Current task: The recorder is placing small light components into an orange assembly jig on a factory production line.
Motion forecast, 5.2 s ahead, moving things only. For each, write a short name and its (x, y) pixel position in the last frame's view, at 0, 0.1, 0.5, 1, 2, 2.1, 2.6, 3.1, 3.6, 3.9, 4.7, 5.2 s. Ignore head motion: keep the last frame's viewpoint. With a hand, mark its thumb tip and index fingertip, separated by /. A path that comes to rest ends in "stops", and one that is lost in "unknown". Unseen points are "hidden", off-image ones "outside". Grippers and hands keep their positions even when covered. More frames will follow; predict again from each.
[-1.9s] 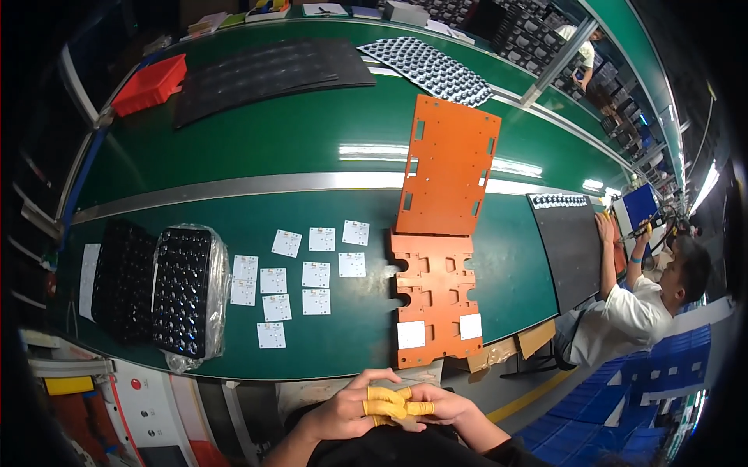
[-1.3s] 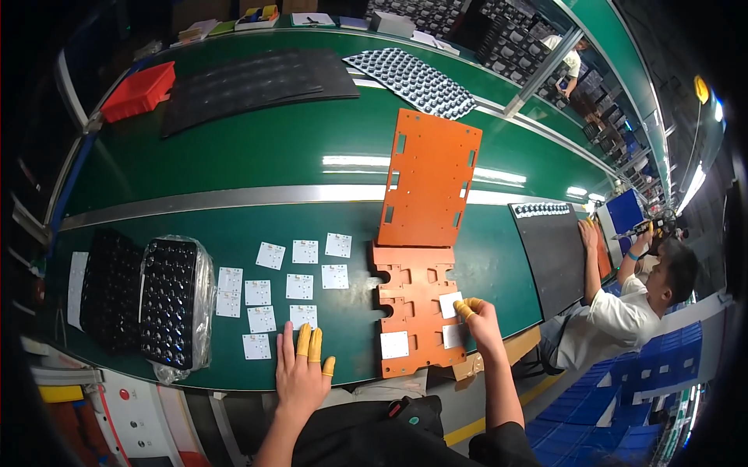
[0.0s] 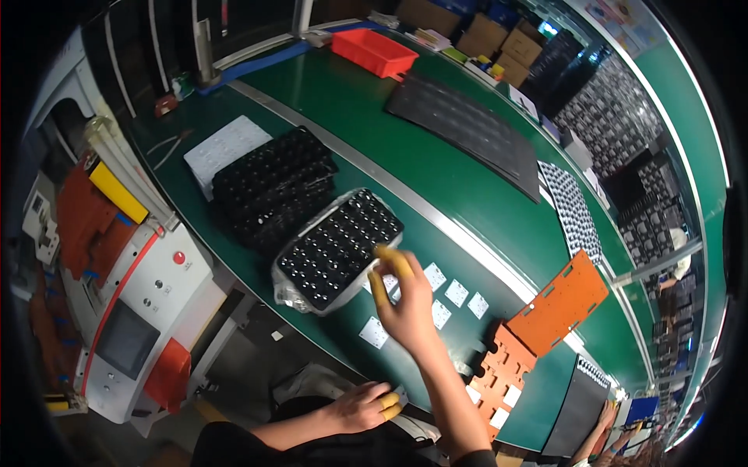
white square circuit board: (400, 396) (384, 396) (349, 375) (409, 371) (447, 398) (449, 403) outside (513, 387) (510, 374) (514, 374) (523, 373) (523, 373)
white square circuit board: (439, 314) (439, 314) (439, 314) (439, 314) (439, 314) (439, 314) (439, 314) (439, 314) (439, 314) (439, 314) (415, 387) (396, 371)
small round black component: hidden hidden (352, 228) (409, 389) (442, 406) hidden hidden hidden hidden hidden hidden hidden
left hand: (388, 412)/(397, 405) (372, 411)/(385, 403) (347, 398)/(353, 382) (392, 384)/(394, 354) (432, 407)/(445, 390) (431, 407)/(447, 394) (415, 449)/(437, 458) (421, 395)/(431, 367) (416, 407)/(415, 372) (407, 414)/(412, 379) (405, 404)/(409, 392) (387, 386)/(402, 375)
right hand: (377, 277)/(381, 257) (360, 239)/(364, 214) (354, 238)/(363, 223) (407, 402)/(421, 385) (442, 410)/(441, 404) (447, 412)/(441, 407) (433, 459)/(417, 451) (517, 393)/(514, 396) (514, 377)/(509, 380) (519, 378)/(514, 380) (369, 212)/(383, 190) (433, 318)/(437, 304)

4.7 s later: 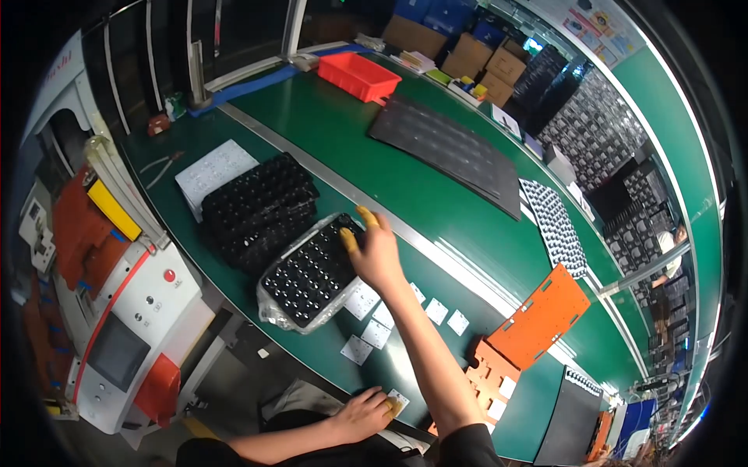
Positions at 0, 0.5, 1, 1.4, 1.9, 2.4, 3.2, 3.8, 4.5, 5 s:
white square circuit board: (397, 402) (376, 385) (424, 400) (436, 411) (444, 413) (445, 415) (431, 417) (461, 419) (467, 385) (466, 386)
small round black component: hidden (410, 329) (415, 421) (423, 423) (425, 426) (424, 424) (407, 424) (431, 415) hidden hidden
left hand: (389, 419)/(393, 407) (370, 401)/(384, 390) (401, 414)/(408, 387) (410, 424)/(422, 393) (416, 424)/(430, 407) (414, 430)/(428, 411) (402, 430)/(406, 396) (423, 420)/(431, 408) (437, 384)/(428, 384) (444, 369)/(435, 363)
right hand: (349, 235)/(362, 214) (411, 335)/(415, 321) (410, 431)/(427, 418) (417, 432)/(430, 422) (423, 437)/(433, 425) (427, 429)/(430, 423) (408, 432)/(414, 418) (421, 431)/(436, 425) (425, 412)/(450, 399) (440, 403)/(450, 398)

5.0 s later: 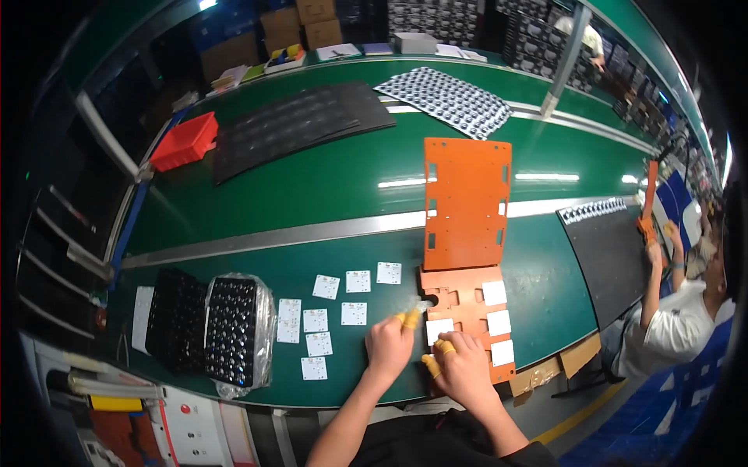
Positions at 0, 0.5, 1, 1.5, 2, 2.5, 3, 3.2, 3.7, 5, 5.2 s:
white square circuit board: (389, 273) (399, 307) (352, 336) stops
white square circuit board: (358, 281) (358, 281) (358, 281) (356, 283) (346, 291) stops
left hand: (418, 323)/(407, 322) (425, 344)/(410, 325) (389, 367)/(368, 349) (339, 347)/(323, 323) (340, 353)/(327, 332) (341, 392)/(343, 392) (345, 390)/(350, 390) (344, 387)/(352, 387) (334, 388)/(320, 372) (180, 337)/(153, 312) (172, 339)/(154, 317)
right hand: (432, 360)/(439, 349) (445, 332)/(454, 335) (410, 343)/(412, 334) (374, 307)/(365, 282) (364, 339)/(376, 334) (374, 401)/(397, 406) (423, 414)/(425, 427) (432, 412)/(433, 425) (373, 431)/(369, 425) (354, 456)/(354, 450) (353, 456)/(354, 450)

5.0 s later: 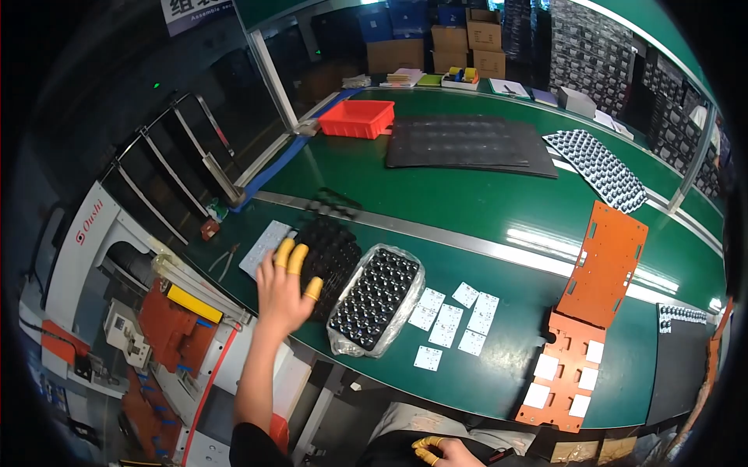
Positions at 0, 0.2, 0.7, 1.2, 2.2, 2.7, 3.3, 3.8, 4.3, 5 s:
white square circuit board: (428, 358) (428, 358) (428, 358) (428, 358) (428, 358) (428, 358) (428, 358) (428, 358) (433, 363) (487, 395)
small round black component: hidden hidden hidden hidden hidden hidden (369, 384) (458, 420) (462, 419) (487, 408)
left hand: (316, 281)/(301, 248) (294, 280)/(286, 254) (299, 294)/(282, 245) (263, 276)/(248, 264) (271, 297)/(279, 284) (336, 381)/(329, 374) (426, 392)/(418, 380) (434, 379)/(425, 357) (432, 374)/(420, 361) (472, 406)/(476, 392)
right hand: (419, 450)/(418, 445) (419, 450)/(418, 445) (415, 450)/(415, 445) (366, 329)/(368, 303) (323, 237)/(340, 225) (367, 336)/(367, 320) (373, 391)/(373, 371) (456, 428)/(463, 413) (460, 427)/(467, 413) (482, 417)/(496, 407)

